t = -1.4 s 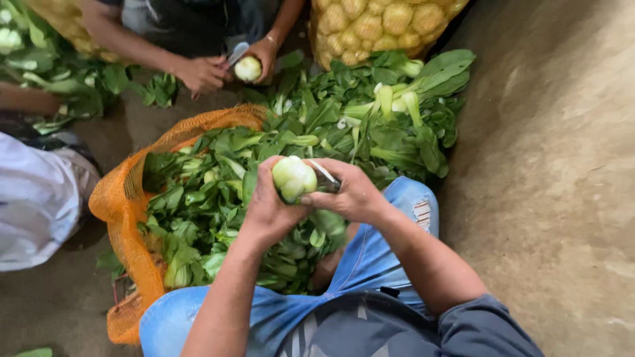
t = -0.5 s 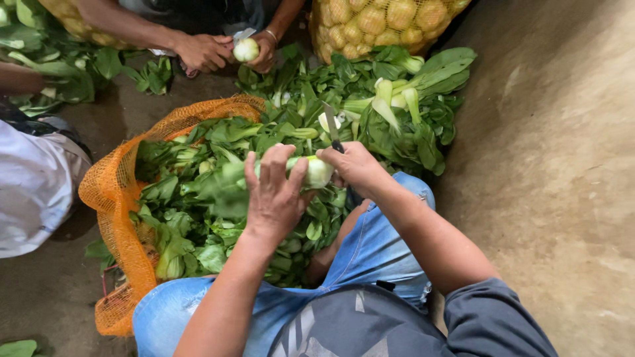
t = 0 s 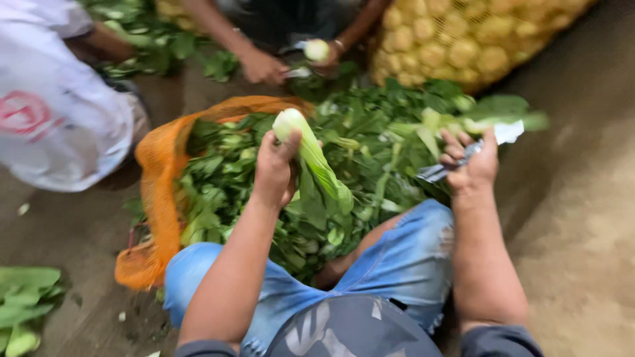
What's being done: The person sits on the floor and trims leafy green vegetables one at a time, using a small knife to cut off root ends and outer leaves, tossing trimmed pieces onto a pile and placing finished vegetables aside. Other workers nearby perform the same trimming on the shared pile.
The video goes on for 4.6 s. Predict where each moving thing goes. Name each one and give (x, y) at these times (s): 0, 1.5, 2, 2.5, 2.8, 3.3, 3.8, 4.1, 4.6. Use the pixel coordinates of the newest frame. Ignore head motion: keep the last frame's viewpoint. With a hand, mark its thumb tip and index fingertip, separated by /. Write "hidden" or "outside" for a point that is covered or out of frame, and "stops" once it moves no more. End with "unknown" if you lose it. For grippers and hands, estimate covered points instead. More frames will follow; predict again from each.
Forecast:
small black-handled knife: (451, 164) (372, 200) (329, 193) (419, 126) (316, 242) (303, 236) (355, 187) (340, 212) (331, 211)
bok choy head: hidden hidden hidden hidden hidden (301, 245) (315, 205) (305, 196) (311, 201)
right hand: (478, 129)/(459, 132) (375, 174)/(364, 184) (338, 209)/(340, 181) (402, 143)/(410, 121) (320, 246)/(316, 236) (310, 254)/(309, 230) (326, 223)/(327, 183) (343, 212)/(336, 192) (333, 213)/(329, 197)

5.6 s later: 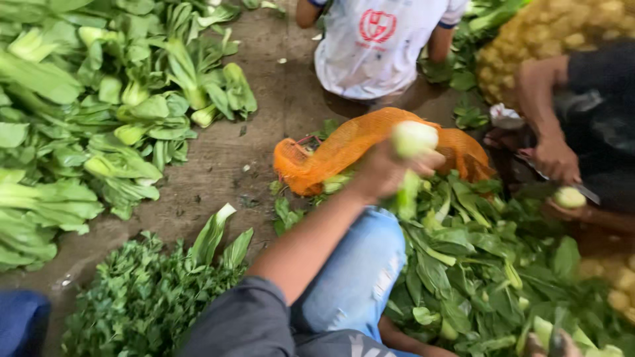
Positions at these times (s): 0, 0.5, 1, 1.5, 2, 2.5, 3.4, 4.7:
small black-handled knife: (556, 332) (422, 285) (375, 265) (507, 309) (523, 344) (467, 322) (533, 355) (510, 271)
bok choy head: hidden hidden hidden (462, 272) (477, 265) (462, 294) (451, 297) (343, 182)
right hand: (520, 311)/(536, 304) (416, 294)/(426, 281) (364, 276)/(386, 261) (468, 290)/(472, 292) (512, 326)/(504, 324) (473, 335)/(485, 310) (521, 338)/(522, 328) (482, 262)/(484, 238)

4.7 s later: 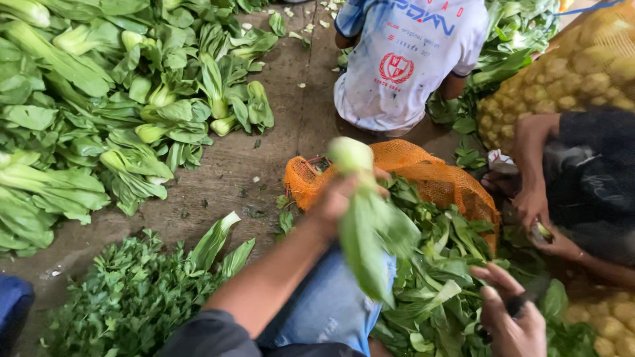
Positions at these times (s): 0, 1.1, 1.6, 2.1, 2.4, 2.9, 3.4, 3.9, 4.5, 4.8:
small black-handled knife: (514, 305) (357, 252) (510, 259) (536, 319) (449, 318) (440, 311) outside outside (451, 322) (488, 330)
bok choy head: hidden (361, 288) (468, 238) (448, 249) (440, 274) (448, 295) (449, 292) (439, 289) (437, 303) (437, 302)
large bok choy leaf with white stalk: hidden hidden hidden hidden hidden hidden (446, 325) (515, 348) (518, 342) (518, 342)
left hand: (350, 173)/(373, 173) (360, 156)/(363, 148) (388, 279)/(396, 231) (450, 281)/(441, 227) (438, 299)/(443, 245) (441, 311)/(457, 274) (448, 316)/(462, 270) (434, 312)/(452, 269) (428, 326)/(450, 284) (433, 331)/(446, 279)
right hand: (488, 295)/(490, 272) (355, 267)/(367, 250) (465, 254)/(470, 247) (518, 296)/(523, 297) (452, 328)/(461, 310) (445, 327)/(452, 311) outside outside (461, 341)/(463, 323) (487, 336)/(494, 326)

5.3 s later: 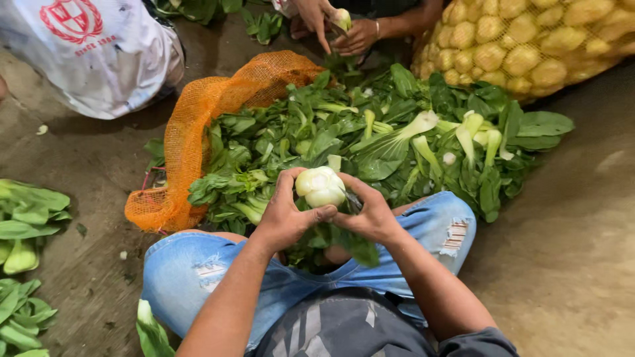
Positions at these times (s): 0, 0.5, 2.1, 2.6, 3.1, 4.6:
small black-handled knife: (351, 200) hidden (263, 192) (289, 192) (304, 141) (332, 185)
bok choy head: (321, 190) (411, 146) hidden hidden hidden hidden
small bok choy head: hidden hidden hidden (286, 177) (279, 163) (283, 188)
left hand: (331, 213)/(306, 175) (362, 172)/(322, 127) outside (157, 195)/(140, 177) (254, 204)/(243, 172) (288, 205)/(277, 177)
right hand: (326, 216)/(332, 174) (429, 154)/(423, 134) (271, 192)/(272, 183) (303, 193)/(289, 167) (292, 161)/(290, 158) (314, 198)/(304, 171)

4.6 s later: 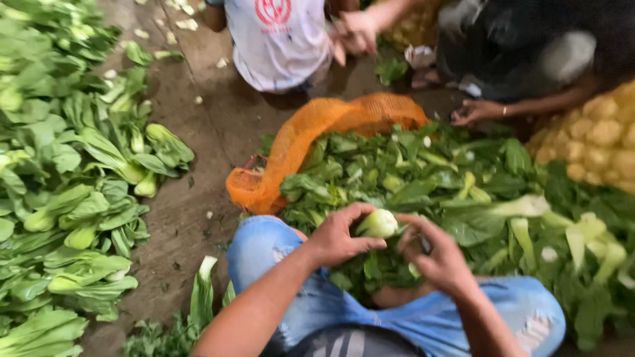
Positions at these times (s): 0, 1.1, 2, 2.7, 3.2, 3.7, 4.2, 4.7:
small black-handled knife: (425, 243) (424, 215) (408, 221) (400, 230) (538, 194) (369, 223) (375, 210) (433, 225)
small bok choy head: (378, 227) (352, 222) (111, 275) hidden hidden hidden hidden hidden
left hand: (381, 246)/(378, 215) (352, 219)/(360, 198) (83, 275)/(92, 269) (113, 239)/(132, 231) (132, 104)/(136, 92) (288, 198)/(291, 178) (354, 182)/(351, 170) (405, 225)/(392, 180)
right hand: (402, 248)/(401, 219) (397, 215)/(390, 199) (381, 220)/(387, 212) (379, 226)/(383, 217) (512, 191)/(515, 183) (382, 227)/(384, 221) (387, 210)/(388, 199) (403, 229)/(413, 201)

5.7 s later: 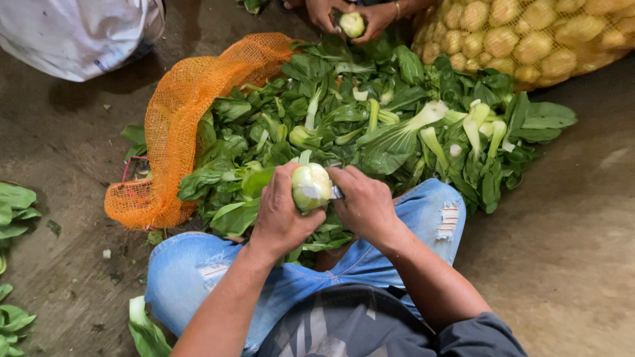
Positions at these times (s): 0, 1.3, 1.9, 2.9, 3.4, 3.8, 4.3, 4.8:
small black-handled knife: (327, 192) (329, 192) (334, 196) (334, 202) (382, 193) (365, 197) (342, 166) (327, 147)
bok choy head: (310, 188) (314, 197) (318, 198) (322, 201) (320, 194) (326, 196) (95, 183) hidden
left hand: (320, 206)/(299, 164) (321, 213)/(308, 174) (321, 215)/(312, 176) (327, 217)/(317, 179) (338, 210)/(312, 173) (338, 218)/(318, 176) (60, 201)/(43, 177) outside
right hand: (335, 196)/(326, 172) (337, 201)/(329, 181) (341, 202)/(334, 184) (341, 208)/(339, 196) (358, 200)/(357, 184) (343, 207)/(343, 174) (360, 109)/(364, 93) (326, 155)/(328, 146)

